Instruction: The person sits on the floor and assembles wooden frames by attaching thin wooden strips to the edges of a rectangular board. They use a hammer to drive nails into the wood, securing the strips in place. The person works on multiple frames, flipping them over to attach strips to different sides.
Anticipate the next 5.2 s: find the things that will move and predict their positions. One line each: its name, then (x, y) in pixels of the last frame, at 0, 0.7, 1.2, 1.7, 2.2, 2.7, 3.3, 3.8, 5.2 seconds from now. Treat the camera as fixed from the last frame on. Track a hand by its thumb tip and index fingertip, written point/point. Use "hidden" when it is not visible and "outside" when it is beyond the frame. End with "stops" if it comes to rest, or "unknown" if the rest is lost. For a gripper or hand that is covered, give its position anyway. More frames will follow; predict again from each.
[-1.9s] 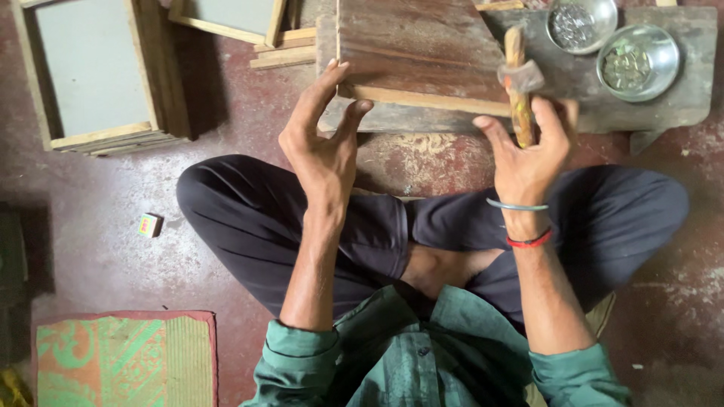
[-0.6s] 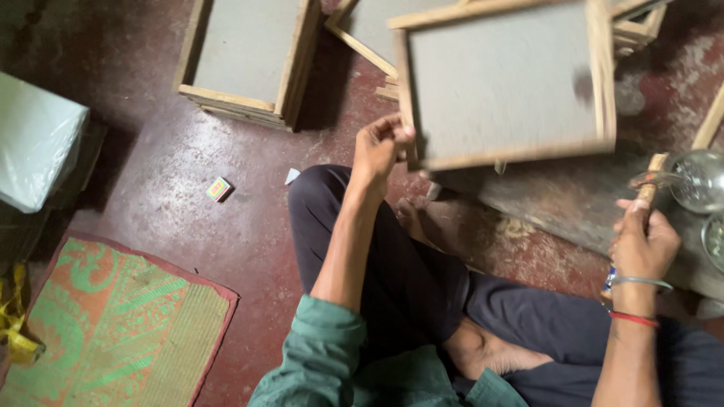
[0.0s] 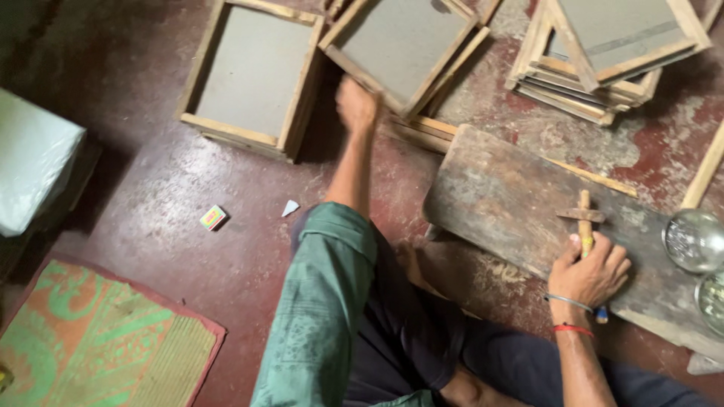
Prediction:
wood-framed board with reddish wood-grain back: (253, 71) (253, 84) (418, 93) (502, 184) (521, 190) (521, 190) (519, 192) (511, 188) (506, 161)
hammer with wooden handle and blue band: (587, 246) (634, 248) (715, 279) outside outside stops
thin pale wooden strip: (273, 10) (291, 23) (528, 90) (602, 238) (636, 245) (630, 243) (627, 244) (621, 238) (648, 261)
left hand: (373, 85)/(356, 75) (286, 120)/(284, 115) (378, 169)/(391, 159) (435, 221)/(457, 208) (536, 276)/(555, 249) (541, 276)/(547, 263) (541, 277)/(549, 260) (523, 274)/(553, 262) (548, 239)/(585, 235)
right hand: (573, 240)/(588, 244) (582, 228)/(598, 230) (597, 233)/(615, 230) (636, 264)/(657, 266) (566, 249)/(587, 239) (566, 244)/(587, 232) (565, 244)/(585, 233) (561, 244)/(576, 231) (559, 248)/(578, 211)

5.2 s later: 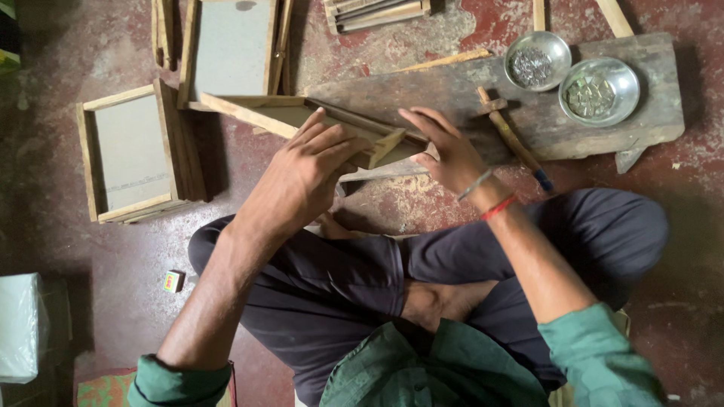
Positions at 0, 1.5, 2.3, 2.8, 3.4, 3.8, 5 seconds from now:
wood-framed board with reddish wood-grain back: (311, 122) (372, 135) (383, 100) (373, 95) (376, 95) (371, 97) (365, 99)
thin pale wooden strip: (387, 145) hidden hidden hidden (416, 158) (403, 159) (398, 155)
left hand: (346, 168)/(365, 149) (437, 84)/(430, 87) (373, 154)/(347, 132) (364, 173)/(370, 174) (360, 171)/(369, 174) (360, 171)/(369, 173) (348, 168)/(328, 176)
right hand: (417, 160)/(407, 122) (431, 198)/(435, 203) (408, 174)/(401, 177) (385, 176)/(381, 176) (409, 176)/(406, 173) (398, 165)/(395, 167) (443, 133)/(446, 113)

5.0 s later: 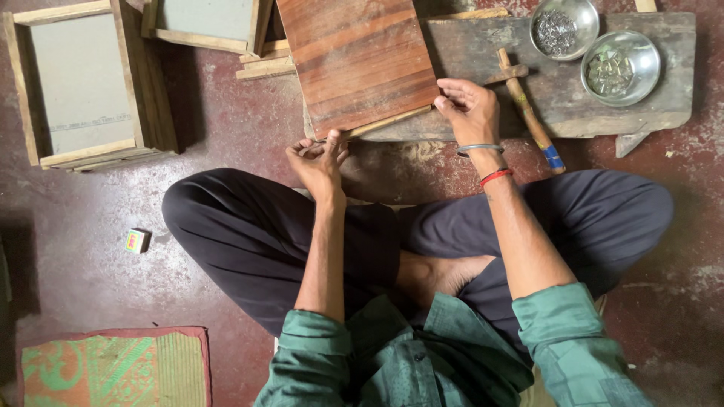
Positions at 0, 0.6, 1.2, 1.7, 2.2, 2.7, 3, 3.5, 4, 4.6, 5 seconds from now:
wood-framed board with reddish wood-grain back: (358, 54) (361, 59) (379, 55) (387, 53) (387, 54) (386, 53) (385, 53) (371, 61) (371, 63) stops
thin pale wooden strip: (388, 121) (384, 121) (384, 110) (384, 105) (385, 104) (385, 102) (385, 104) (385, 112) stops
left hand: (333, 132)/(310, 139) (335, 140)/(314, 126) (326, 122)/(315, 99) (323, 108)/(317, 86) (329, 108)/(318, 84) (329, 92)/(316, 87) (329, 93)/(319, 92) (327, 115)/(317, 114) (328, 118)/(317, 115) (326, 136)/(318, 100) (330, 130)/(324, 104)

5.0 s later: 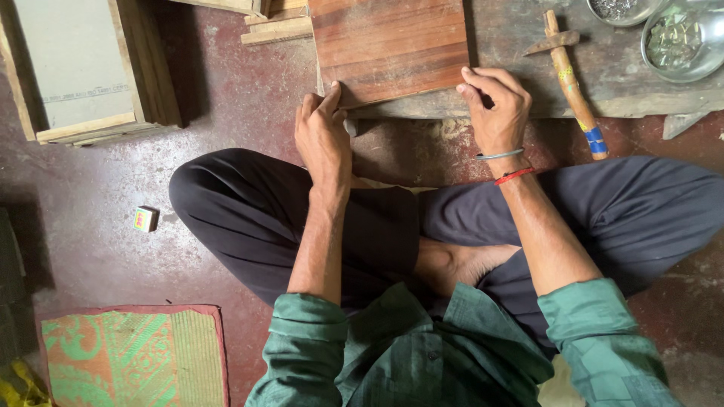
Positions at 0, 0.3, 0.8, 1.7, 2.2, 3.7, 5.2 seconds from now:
left hand: (340, 115)/(334, 86) (338, 113)/(335, 86) (341, 115)/(337, 83) (338, 109)/(335, 86) (352, 116)/(338, 85) (422, 110)/(438, 68) (433, 105)/(438, 84)
right hand: (460, 86)/(465, 67) (460, 85)/(466, 67) (461, 86)/(466, 66) (458, 89)/(460, 67) (462, 87)/(461, 67) (465, 83)/(463, 64) outside

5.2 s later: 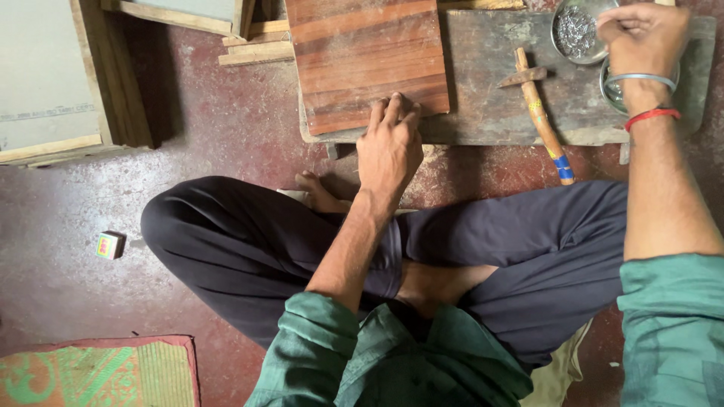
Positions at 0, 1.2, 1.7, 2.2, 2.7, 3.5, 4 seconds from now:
hammer with wooden handle and blue band: (540, 116) (540, 116) (540, 116) (540, 116) (540, 116) (511, 105) (473, 112)
left hand: (410, 127)/(414, 107) (414, 110)/(424, 94) (426, 108)/(428, 96) (431, 106)/(428, 99) (431, 108)/(427, 102) stops
right hand: (609, 32)/(603, 21) (443, 100)/(440, 92) (444, 101)/(442, 92) (440, 105)/(440, 95) (472, 97)/(471, 85) (511, 101)/(514, 86) (469, 110)/(472, 93)

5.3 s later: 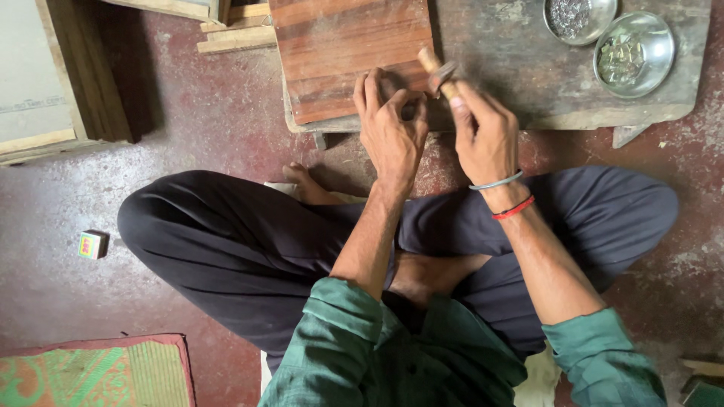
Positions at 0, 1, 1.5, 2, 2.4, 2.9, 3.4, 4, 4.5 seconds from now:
hammer with wooden handle and blue band: (456, 102) (463, 112) (470, 101) (481, 99) (487, 92) (494, 110) (480, 123) (450, 107) (458, 95)
left hand: (422, 101)/(415, 100) (390, 112)/(403, 95) (382, 116)/(402, 90) stops
right hand: (457, 98)/(458, 79) (453, 113)/(463, 90) (460, 110)/(472, 84) (469, 112)/(478, 87) (474, 104)/(480, 81) (475, 116)/(480, 93) (463, 121)/(474, 95) (444, 110)/(458, 85) (450, 108)/(465, 81)

